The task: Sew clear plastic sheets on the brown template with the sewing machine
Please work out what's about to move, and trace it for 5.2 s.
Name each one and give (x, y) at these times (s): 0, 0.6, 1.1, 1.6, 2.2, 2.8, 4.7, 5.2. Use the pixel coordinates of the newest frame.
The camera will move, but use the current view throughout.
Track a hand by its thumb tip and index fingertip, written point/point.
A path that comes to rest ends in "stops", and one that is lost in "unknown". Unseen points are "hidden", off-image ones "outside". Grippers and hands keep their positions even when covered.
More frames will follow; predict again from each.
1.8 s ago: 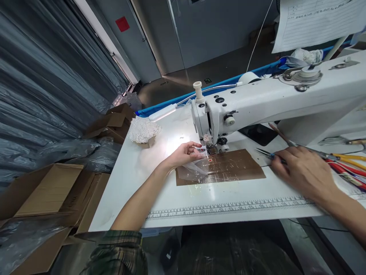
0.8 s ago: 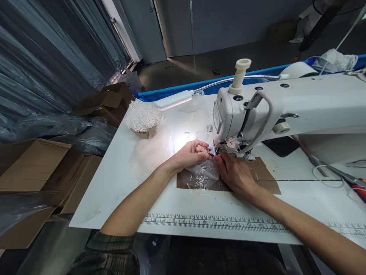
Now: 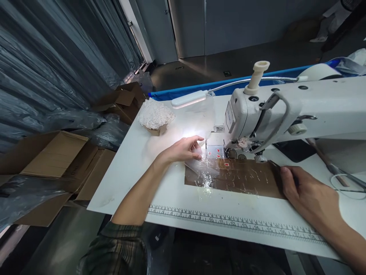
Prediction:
blue thread snips: (278, 169) (274, 179) (229, 161) (225, 162) (223, 161) (275, 170) (291, 174) (291, 174)
clear plastic sheet: (202, 167) (202, 167) (212, 174) (212, 173) (212, 174) (215, 168) hidden hidden
clear plastic sheet: hidden hidden hidden hidden hidden hidden (161, 155) (210, 178)
left hand: (202, 160)/(205, 143) (212, 154)/(209, 140) (220, 165)/(221, 149) (219, 163)/(219, 146) (220, 164)/(218, 146) (212, 124)/(206, 129) (162, 153)/(163, 155) (219, 204)/(222, 198)
right hand: (280, 172)/(282, 173) (263, 176)/(259, 172) (232, 164)/(231, 166) (221, 162)/(224, 165) (221, 159)/(225, 170) (275, 181)/(272, 180) unknown

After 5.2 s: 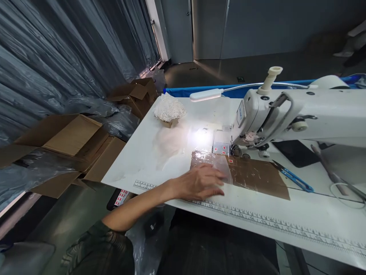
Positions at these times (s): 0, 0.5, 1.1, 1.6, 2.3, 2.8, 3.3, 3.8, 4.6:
clear plastic sheet: (214, 168) (221, 169) (218, 161) (224, 165) (205, 165) (183, 145) hidden hidden hidden
clear plastic sheet: hidden hidden hidden hidden hidden hidden hidden (176, 139) (224, 167)
left hand: (220, 191)/(223, 187) (217, 166)/(214, 165) (210, 140)/(210, 139) (227, 165)/(226, 159) (171, 157)/(177, 140) (166, 127)/(167, 127) (175, 160)/(181, 155) (177, 144)/(177, 141) (228, 177)/(226, 174)

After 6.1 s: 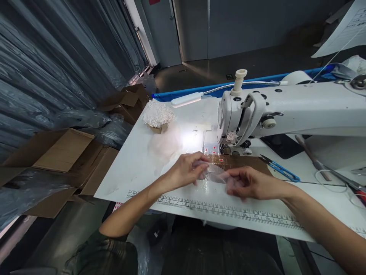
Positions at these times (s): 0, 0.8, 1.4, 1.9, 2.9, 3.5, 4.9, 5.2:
clear plastic sheet: (214, 174) (217, 167) (213, 167) (211, 163) stops
left hand: (210, 167)/(209, 165) (217, 164)/(218, 164) (215, 156)/(210, 155) (213, 159)/(212, 155) (212, 172)/(213, 173) (214, 172)/(214, 172) (213, 173)/(215, 161) (216, 174)/(217, 157)
right hand: (228, 191)/(215, 179) (232, 161)/(226, 157) (217, 169)/(222, 178) (223, 164)/(218, 158) (226, 165)/(218, 157) (229, 166)/(219, 161) (231, 175)/(218, 171) (230, 175)/(218, 171)

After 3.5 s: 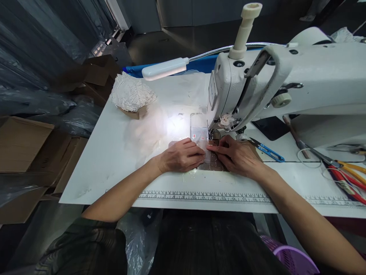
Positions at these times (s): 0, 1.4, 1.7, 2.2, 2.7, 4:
left hand: (203, 161)/(203, 161) (202, 163)/(204, 149) (206, 164)/(206, 144) (207, 153)/(206, 143) (207, 147)/(207, 137) (204, 156)/(206, 156)
right hand: (218, 154)/(208, 148) (221, 163)/(208, 160) (220, 163)/(208, 160) (219, 161)/(207, 157) (220, 155)/(208, 150) (219, 155)/(209, 149)

